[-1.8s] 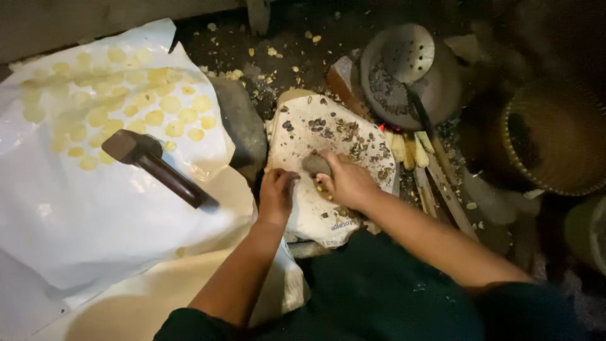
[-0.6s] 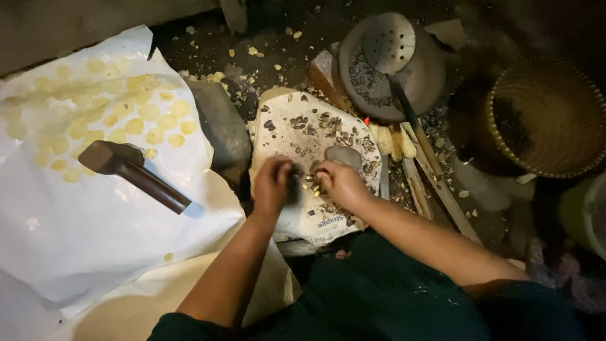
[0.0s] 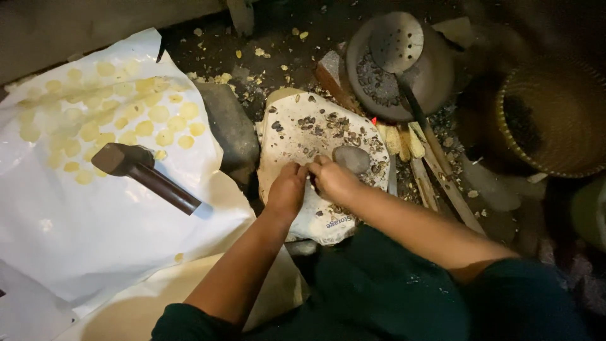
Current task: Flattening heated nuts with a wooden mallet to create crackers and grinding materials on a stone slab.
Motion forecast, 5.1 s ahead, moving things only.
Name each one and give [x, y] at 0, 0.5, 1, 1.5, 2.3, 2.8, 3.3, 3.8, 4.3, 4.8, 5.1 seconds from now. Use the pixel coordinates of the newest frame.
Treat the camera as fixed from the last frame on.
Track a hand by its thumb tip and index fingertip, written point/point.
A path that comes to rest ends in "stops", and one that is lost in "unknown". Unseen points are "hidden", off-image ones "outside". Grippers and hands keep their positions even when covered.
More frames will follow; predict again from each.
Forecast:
perforated metal ladle: [397, 44] [397, 44] [397, 44] [423, 28] [413, 58] [395, 62] [406, 50] [395, 57] [404, 49] stops
handful of pale shelled nuts: [305, 174] [287, 176] [312, 188] [374, 100] [396, 76] hidden hidden hidden hidden hidden hidden
left hand: [303, 178]/[306, 172] [289, 175]/[289, 164] [307, 170]/[313, 177] [364, 66]/[358, 81] [321, 202]/[321, 196] [311, 193]/[308, 167] [309, 197]/[319, 168] [359, 211]/[353, 199] [330, 217]/[327, 201] [332, 218]/[332, 202] [332, 217]/[333, 203]
right hand: [314, 179]/[309, 171] [316, 186]/[312, 175] [321, 172]/[318, 176] [444, 132]/[454, 117] [454, 150]/[458, 130] [443, 147]/[438, 139] [444, 145]/[450, 129] [449, 156]/[450, 139] [408, 174]/[406, 169] [396, 163]/[388, 157] [405, 162]/[387, 138]

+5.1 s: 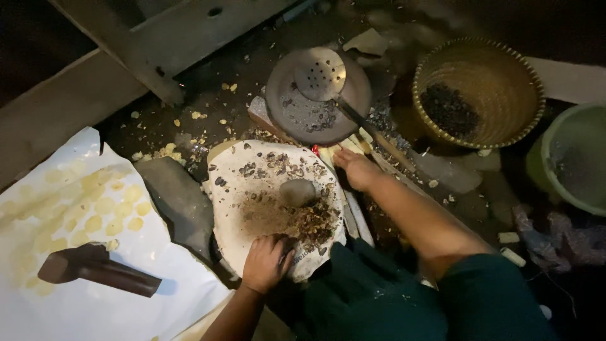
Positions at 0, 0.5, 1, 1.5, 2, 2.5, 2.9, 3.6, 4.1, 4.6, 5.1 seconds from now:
round grey pounding stone: [297, 192] [297, 192] [297, 192] [297, 192] [297, 192] [297, 192] [297, 192] [297, 192] [297, 192] [293, 193] [270, 218]
perforated metal ladle: [320, 75] [322, 72] [318, 87] [317, 92] [324, 91] [316, 92] [311, 93] [298, 96] [309, 85] stops
left hand: [293, 252]/[291, 238] [293, 253]/[291, 238] [281, 246]/[283, 225] [282, 241]/[274, 216] [279, 240]/[272, 217] [281, 241]/[273, 218] [274, 241]/[277, 217] [254, 177]/[254, 168] [259, 201]/[260, 198] [269, 224]/[269, 220] [256, 229]/[255, 221]
right hand: [356, 174]/[334, 157] [379, 144]/[379, 129] [369, 168]/[369, 144] [369, 168]/[368, 150] [382, 163]/[378, 149] [374, 161]/[372, 155] [374, 165]/[371, 153] [382, 179]/[382, 157] [358, 165]/[362, 152] [292, 208]/[282, 185] [272, 233]/[269, 208]

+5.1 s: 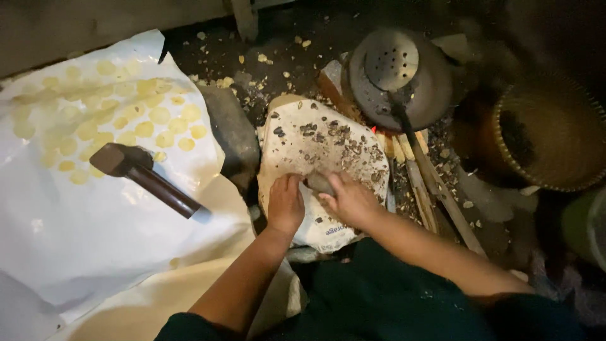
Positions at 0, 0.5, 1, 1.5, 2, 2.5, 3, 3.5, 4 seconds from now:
round grey pounding stone: [321, 183] [332, 175] [336, 176] [328, 180] [337, 187] stops
dark brown mallet: [140, 174] [140, 174] [140, 174] [140, 174] [138, 172] [165, 169] [126, 179] [124, 179] [113, 185]
left hand: [299, 189]/[301, 181] [316, 198]/[312, 189] [317, 197]/[315, 190] [249, 136]/[251, 145] [99, 203]/[95, 193] [126, 186]/[122, 183] [110, 202]/[92, 194] [109, 207]/[91, 196] [115, 209]/[77, 198]
right hand: [320, 197]/[323, 173] [334, 185]/[341, 170] [340, 192]/[338, 164] [331, 191]/[329, 171] [134, 188]/[152, 177] [164, 186]/[184, 170] [133, 190]/[151, 175] [133, 194]/[150, 177] [125, 196]/[143, 181]

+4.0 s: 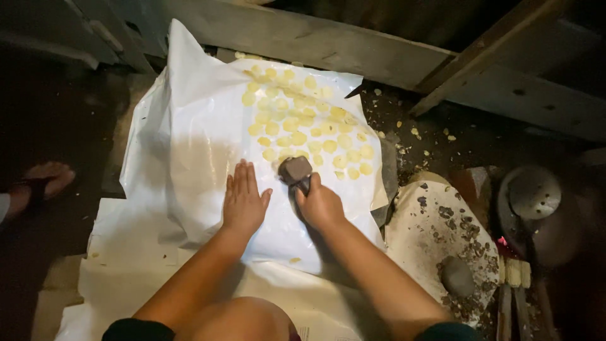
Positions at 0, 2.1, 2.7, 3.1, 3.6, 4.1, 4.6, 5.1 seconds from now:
perforated metal ladle: [534, 193] [577, 204] [551, 209] [541, 210] [549, 220] [568, 224] [555, 215] [568, 219]
dark brown mallet: [298, 178] [328, 190] stops
left hand: [271, 192]/[250, 168] [391, 281]/[378, 269] [423, 277]/[413, 272] [432, 281]/[426, 278] [434, 282]/[424, 278] [432, 284]/[424, 279] [433, 283]/[423, 279] [429, 282]/[419, 277]
right hand: [300, 190]/[313, 185] [553, 301]/[562, 292] [543, 318]/[558, 306] [546, 309]/[563, 298] [562, 313]/[559, 296] [572, 316]/[573, 301] [561, 308]/[550, 291] [557, 308]/[552, 306]

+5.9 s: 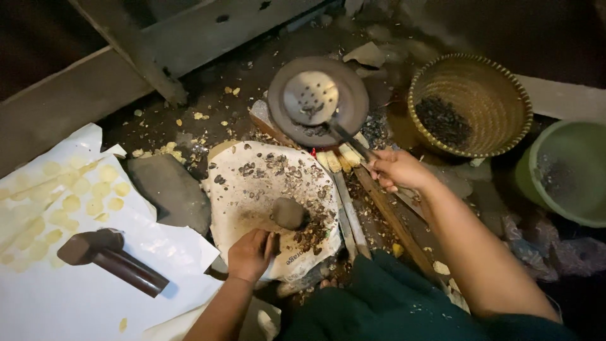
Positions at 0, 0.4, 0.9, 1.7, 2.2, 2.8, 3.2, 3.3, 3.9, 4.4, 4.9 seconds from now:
round grey pounding stone: [288, 213] [288, 213] [288, 213] [303, 202] [267, 195] [282, 205] [265, 206] [270, 202] [262, 192] [254, 211] [263, 199]
perforated metal ladle: [312, 99] [283, 106] [320, 92] [313, 90] stops
handful of roasted nuts: [310, 109] [286, 116] [245, 210] hidden hidden [249, 219] hidden hidden hidden hidden [244, 223]
left hand: [271, 236]/[267, 239] [233, 163]/[245, 160] [243, 200]/[250, 198] [269, 212]/[264, 209] [259, 220]/[255, 210] [268, 216]/[263, 212] [255, 224]/[250, 213] [251, 222]/[248, 212] [256, 215]/[252, 211] [251, 224]/[244, 213] [248, 220]/[246, 215]
right hand: [374, 167]/[370, 168] [369, 182]/[364, 162] [365, 160]/[372, 143] [300, 215]/[299, 193] [271, 210]/[267, 191] [285, 214]/[278, 195] [266, 215]/[262, 196] [271, 210]/[269, 191] [263, 203]/[260, 183] [259, 220]/[253, 202] [262, 205]/[264, 188]

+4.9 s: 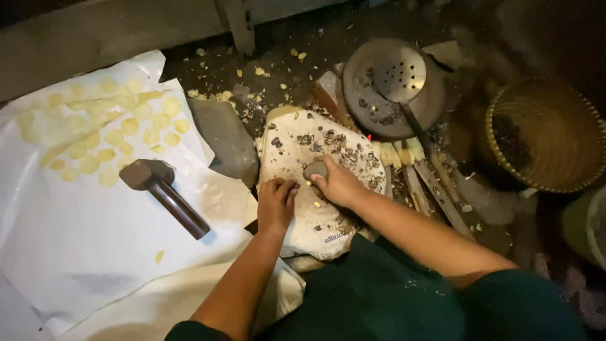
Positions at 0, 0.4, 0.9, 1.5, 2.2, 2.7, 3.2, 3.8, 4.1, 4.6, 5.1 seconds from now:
round grey pounding stone: [315, 171] [316, 172] [313, 171] [297, 173] [307, 164] [318, 150] stops
handful of roasted nuts: [305, 185] [305, 185] [305, 185] [305, 185] [305, 185] [305, 185] [305, 185] [296, 183] [303, 185] [315, 190] [323, 200]
left hand: [297, 188]/[296, 182] [305, 189]/[299, 180] [294, 191]/[292, 187] [287, 184]/[281, 172] [295, 196]/[284, 172] [294, 189]/[292, 173] [271, 167]/[280, 171] [288, 180]/[292, 175] [296, 180]/[302, 174] [299, 175]/[314, 170] [313, 175]/[321, 182]
right hand: [315, 176]/[318, 160] [316, 184]/[315, 161] [314, 179]/[315, 162] [301, 187]/[298, 167] [314, 175]/[304, 156] [337, 195]/[335, 189] [322, 195]/[322, 187] [309, 191]/[309, 186] [308, 194]/[305, 186] [330, 178]/[327, 173] [324, 187]/[323, 179]

